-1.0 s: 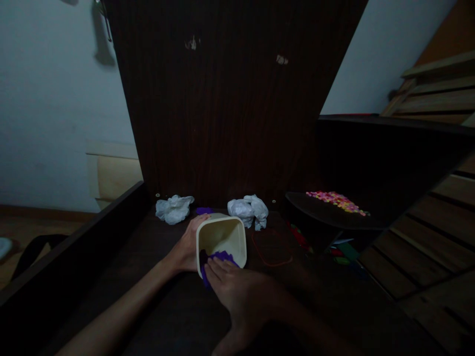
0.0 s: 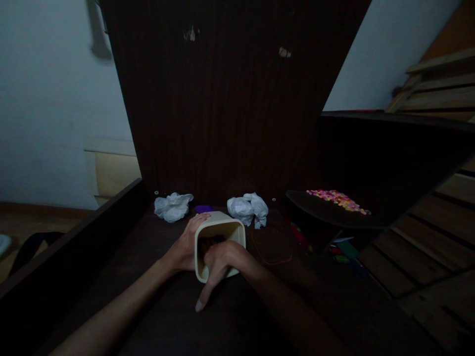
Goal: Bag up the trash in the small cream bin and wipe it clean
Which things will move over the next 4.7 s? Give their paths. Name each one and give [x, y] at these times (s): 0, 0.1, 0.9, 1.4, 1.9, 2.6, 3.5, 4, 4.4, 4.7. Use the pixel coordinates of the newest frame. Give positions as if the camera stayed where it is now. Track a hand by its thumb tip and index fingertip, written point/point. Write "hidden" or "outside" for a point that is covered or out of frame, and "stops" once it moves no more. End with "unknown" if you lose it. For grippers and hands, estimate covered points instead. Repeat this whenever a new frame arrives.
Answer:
small cream bin: [219, 244] [218, 244] [221, 244] [218, 245] [218, 243] [221, 245] [218, 244] [221, 244] [229, 233] [228, 234]
purple cleaning cloth: [217, 244] [216, 243] [221, 248] [215, 253] [208, 258] hidden [215, 264] [225, 254] [219, 249] [216, 242]
left hand: [215, 263]/[209, 222] [214, 260]/[208, 221] [215, 265]/[211, 220] [215, 267]/[208, 220] [214, 264]/[207, 220] [215, 269]/[210, 220] [212, 269]/[206, 219] [215, 261]/[208, 216] [209, 252]/[206, 216] [210, 258]/[209, 220]
right hand: [202, 315]/[204, 271] [200, 331]/[207, 280] [212, 329]/[211, 269] [198, 315]/[206, 269] [183, 343]/[193, 255] unknown

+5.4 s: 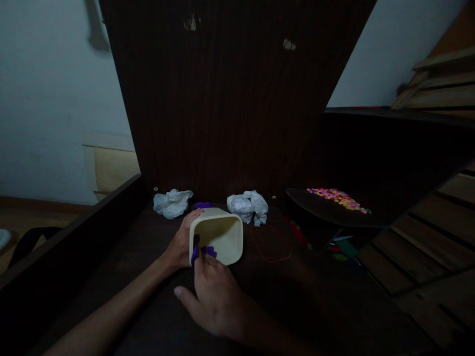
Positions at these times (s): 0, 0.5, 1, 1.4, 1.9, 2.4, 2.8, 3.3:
purple cleaning cloth: [203, 252] [224, 254] [216, 237] [207, 243] [219, 254] [212, 250] [205, 246] [220, 259]
left hand: [209, 248]/[202, 216] [211, 256]/[204, 216] [211, 260]/[203, 220] [206, 250]/[199, 218] [208, 257]/[202, 217] stops
right hand: [176, 289]/[191, 254] [200, 324]/[217, 256] [190, 306]/[198, 253] [175, 321]/[186, 255] [211, 287]/[209, 256] [191, 300]/[200, 273] [179, 325]/[189, 262] [211, 281]/[206, 262]

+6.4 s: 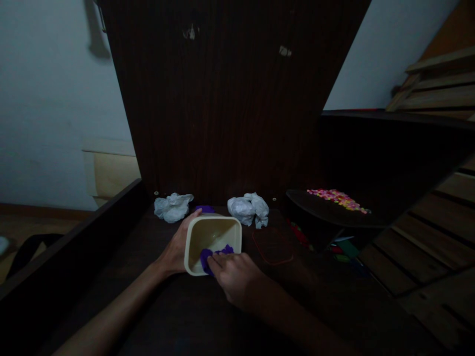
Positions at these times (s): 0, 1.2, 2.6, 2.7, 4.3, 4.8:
purple cleaning cloth: [214, 257] [194, 248] [203, 245] [204, 245] [196, 258] [217, 252]
right hand: [220, 282]/[208, 262] [174, 287]/[186, 260] unknown

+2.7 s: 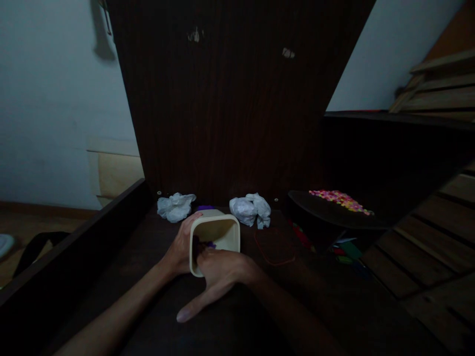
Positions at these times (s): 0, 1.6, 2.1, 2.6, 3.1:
purple cleaning cloth: [207, 244] [199, 257] [220, 252] hidden hidden
right hand: [179, 330]/[190, 256] [206, 276]/[205, 275] [215, 272]/[214, 278] unknown

